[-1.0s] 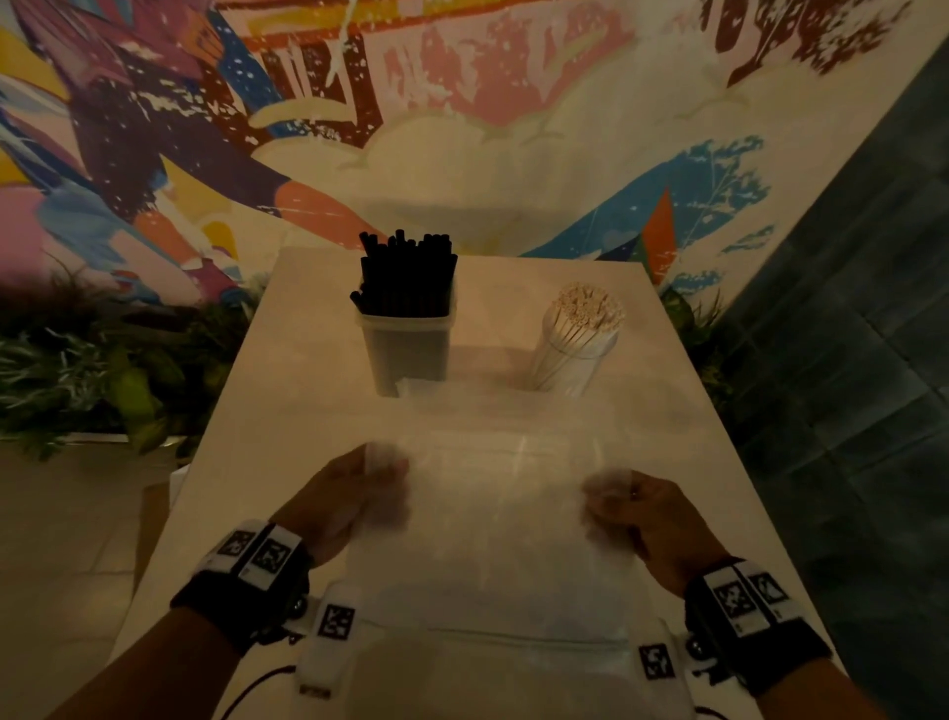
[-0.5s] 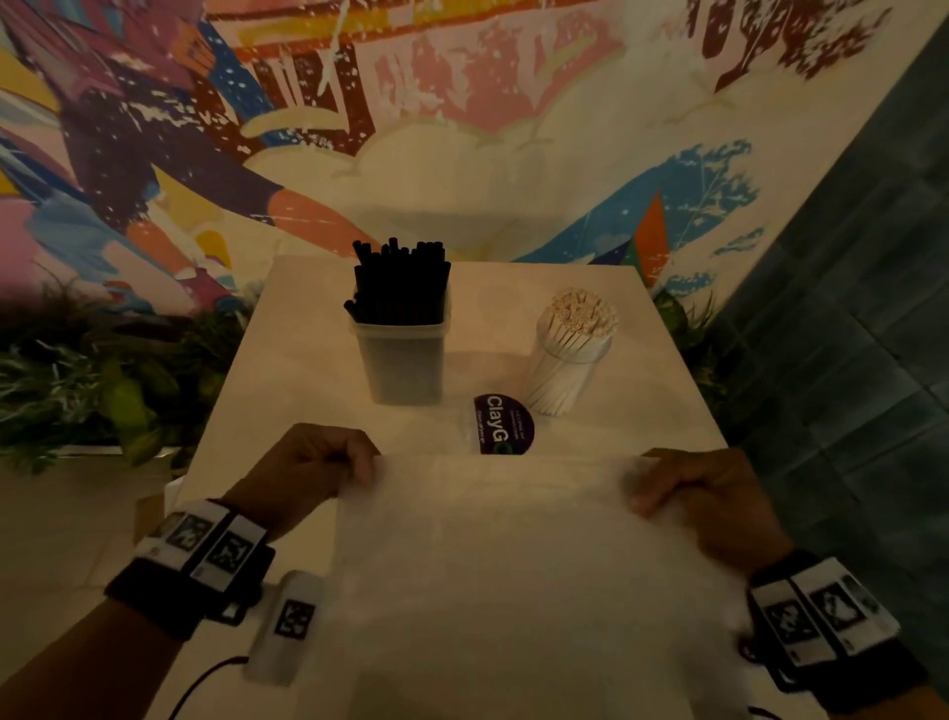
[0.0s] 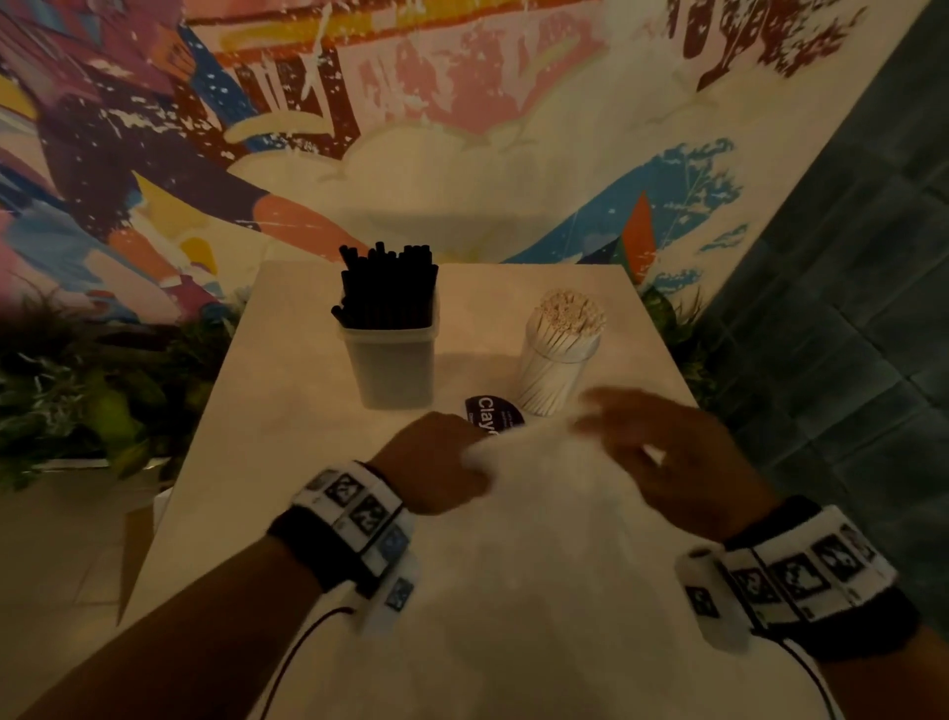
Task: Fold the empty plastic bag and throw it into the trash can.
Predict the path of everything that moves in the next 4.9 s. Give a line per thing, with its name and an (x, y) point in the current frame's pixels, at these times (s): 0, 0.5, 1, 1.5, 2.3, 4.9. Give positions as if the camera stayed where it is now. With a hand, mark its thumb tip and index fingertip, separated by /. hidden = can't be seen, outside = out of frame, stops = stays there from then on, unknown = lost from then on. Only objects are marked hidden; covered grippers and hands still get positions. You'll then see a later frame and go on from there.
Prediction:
translucent plastic zip bag: (549, 572) (514, 516) (500, 525) (497, 549) (482, 513) hidden
left hand: (503, 476)/(492, 458) (507, 469)/(516, 454) (449, 500)/(463, 459) (466, 510)/(473, 484) (479, 555)/(449, 449) unknown
right hand: (610, 444)/(573, 419) (537, 466)/(535, 432) (539, 496)/(524, 485) (554, 494)/(542, 510) (510, 503)/(510, 467) unknown

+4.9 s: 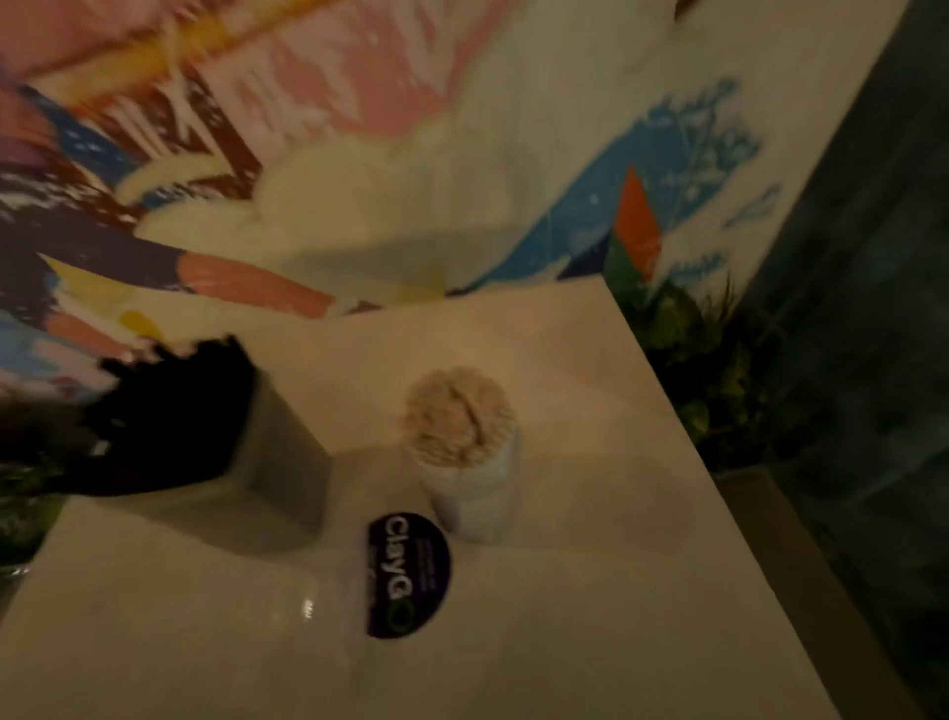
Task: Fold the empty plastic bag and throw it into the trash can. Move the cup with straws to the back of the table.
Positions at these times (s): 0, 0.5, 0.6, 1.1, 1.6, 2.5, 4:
square container of black straws: (208, 453) (208, 453) (208, 453) (208, 453) (216, 455) (291, 298) (295, 275)
clear cup of white straws: (466, 453) (466, 453) (466, 453) (466, 453) (448, 435) (402, 294) (415, 272)

